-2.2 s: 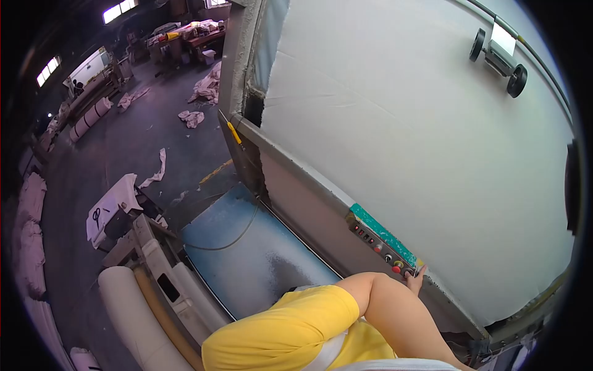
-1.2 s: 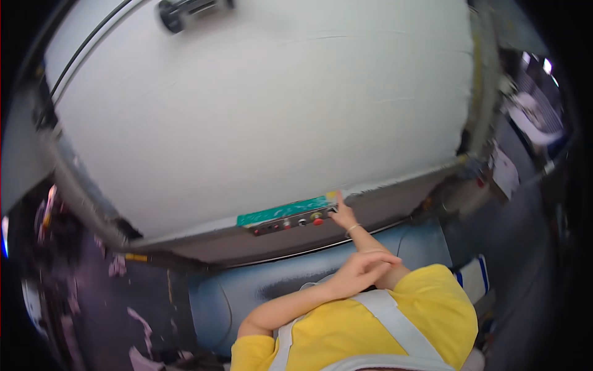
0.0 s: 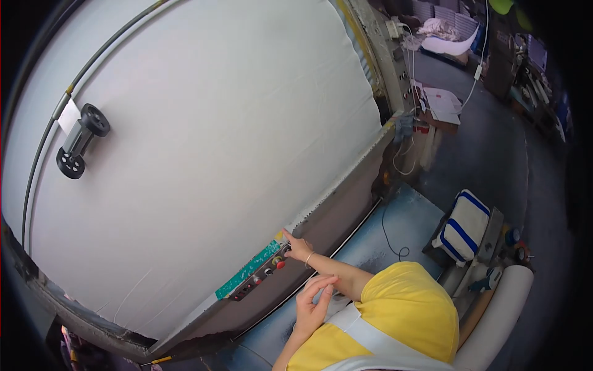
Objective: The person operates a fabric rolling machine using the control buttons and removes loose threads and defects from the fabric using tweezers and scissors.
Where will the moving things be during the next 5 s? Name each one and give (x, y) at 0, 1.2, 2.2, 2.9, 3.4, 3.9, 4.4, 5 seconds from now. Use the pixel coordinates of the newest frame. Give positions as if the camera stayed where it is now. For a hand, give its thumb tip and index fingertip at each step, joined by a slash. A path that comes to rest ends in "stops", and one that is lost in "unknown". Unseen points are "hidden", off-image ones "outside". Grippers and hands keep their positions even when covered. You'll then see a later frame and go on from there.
metal tweezers: (287, 245) (289, 235) (241, 258) hidden hidden hidden (185, 332) (307, 258)
white fabric sheet: (204, 162) (204, 162) (204, 162) (134, 289) (133, 292) (132, 291) (134, 268) (207, 184)
left hand: (330, 287)/(334, 278) (253, 340)/(254, 333) (230, 370)/(234, 365) (170, 353)/(168, 351) (160, 330)/(161, 332) (159, 329)/(162, 334) (163, 328)/(163, 332) (159, 327)/(157, 323)
right hand: (285, 254)/(283, 228) (290, 246)/(285, 222) (243, 262)/(245, 258) (159, 328)/(159, 328) (159, 328)/(159, 329) (159, 329)/(158, 329) (187, 334)/(186, 330) (296, 260)/(308, 262)

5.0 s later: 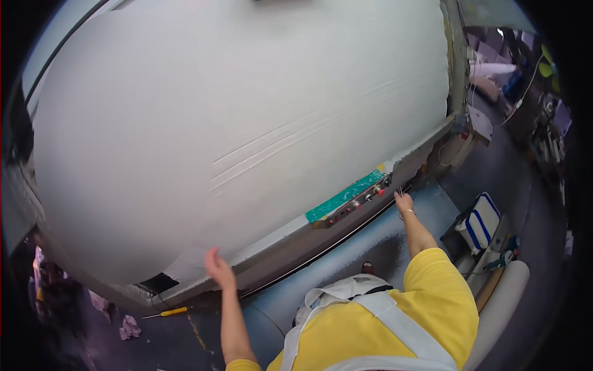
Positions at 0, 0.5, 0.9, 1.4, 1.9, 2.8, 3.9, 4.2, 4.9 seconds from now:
metal tweezers: (401, 192) (392, 181) (394, 178) (389, 178) stops
white fabric sheet: (269, 134) (269, 134) (370, 72) (367, 66) (264, 101) stops
left hand: (217, 255)/(215, 248) (369, 189)/(372, 176) (320, 124)/(297, 87) (318, 130)/(286, 96) (301, 221)/(275, 212) (300, 250)/(273, 234) (295, 249)/(274, 238) (297, 248)/(274, 237) (302, 247)/(275, 235)
right hand: (393, 192)/(398, 198) (388, 181)/(390, 187) (392, 181)/(397, 163) (389, 182)/(391, 161) (389, 183)/(390, 161) (386, 182)/(387, 160) stops

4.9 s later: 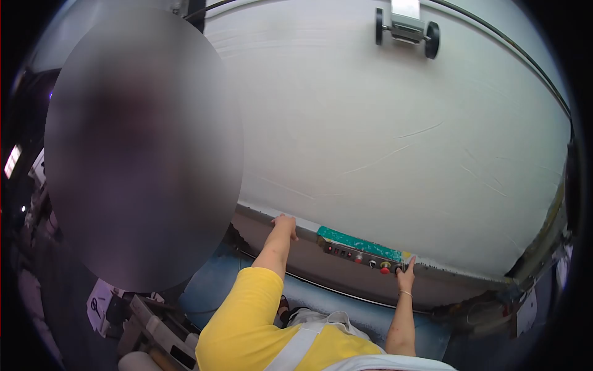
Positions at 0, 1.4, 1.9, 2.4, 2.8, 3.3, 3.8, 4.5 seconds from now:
left hand: (295, 241)/(291, 218) (350, 231)/(367, 220) (371, 276)/(385, 261) (290, 244)/(295, 219) (286, 243)/(290, 214) stops

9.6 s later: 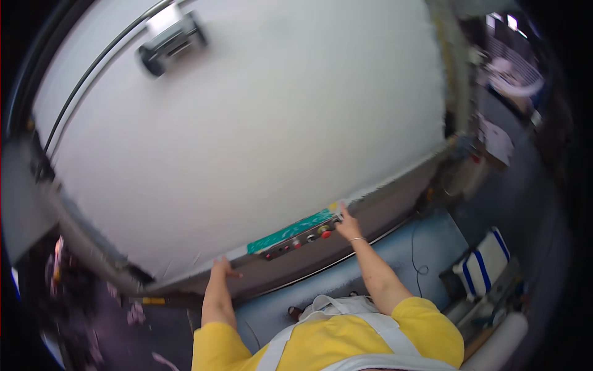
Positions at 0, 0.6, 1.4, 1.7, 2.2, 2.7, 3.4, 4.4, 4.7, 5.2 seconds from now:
metal tweezers: (339, 217) (342, 216) (341, 217) (338, 220) (297, 264) (288, 260) (290, 261) (310, 267) (313, 270) (316, 272)
white fabric sheet: (259, 134) (259, 134) (259, 134) (259, 134) (259, 134) (259, 134) (259, 134) (298, 259) (299, 259) (302, 256)
left hand: (240, 278)/(221, 254) (240, 275)/(221, 254) (239, 276)/(221, 255) (234, 261)/(227, 250) (239, 243)/(238, 245) (240, 244)/(239, 247) (281, 266)/(268, 262) (290, 267)/(292, 270) (294, 270)/(295, 272) (295, 271)/(297, 274)
right hand: (336, 223)/(343, 200) (338, 222)/(342, 199) (335, 224)/(340, 201) (333, 229)/(338, 206) (297, 266)/(300, 270) (289, 261)/(288, 264) (291, 263)/(290, 263) (313, 269)/(312, 265) (315, 270)/(314, 267) (317, 273)/(316, 271)

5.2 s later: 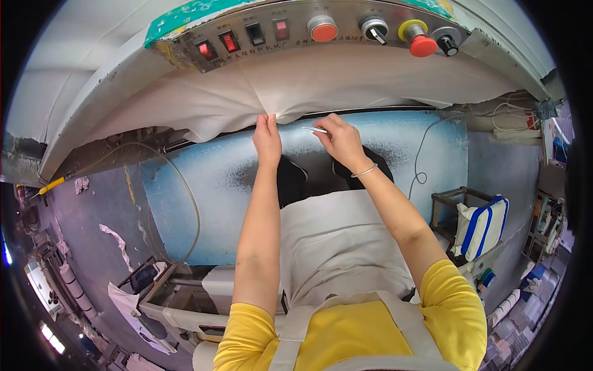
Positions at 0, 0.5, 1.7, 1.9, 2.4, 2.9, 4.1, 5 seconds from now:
metal tweezers: (317, 130) (292, 123) (293, 130) (292, 126) (291, 127) (293, 130) (459, 77) hidden
white fabric sheet: (283, 88) (284, 86) (278, 89) (279, 87) (283, 86) (283, 87) outside outside
left hand: (270, 113)/(271, 120) (268, 109)/(269, 116) (268, 112)/(270, 119) (268, 112)/(270, 119) (268, 112)/(271, 123) (269, 113)/(271, 123) (255, 128)/(242, 119) (248, 165)/(241, 155)
right hand: (318, 132)/(318, 127) (301, 125)/(302, 123) (299, 132)/(302, 129) (299, 130)/(302, 127) (299, 130)/(301, 127) (301, 133)/(302, 130) (453, 75)/(473, 52) (451, 46)/(457, 63)

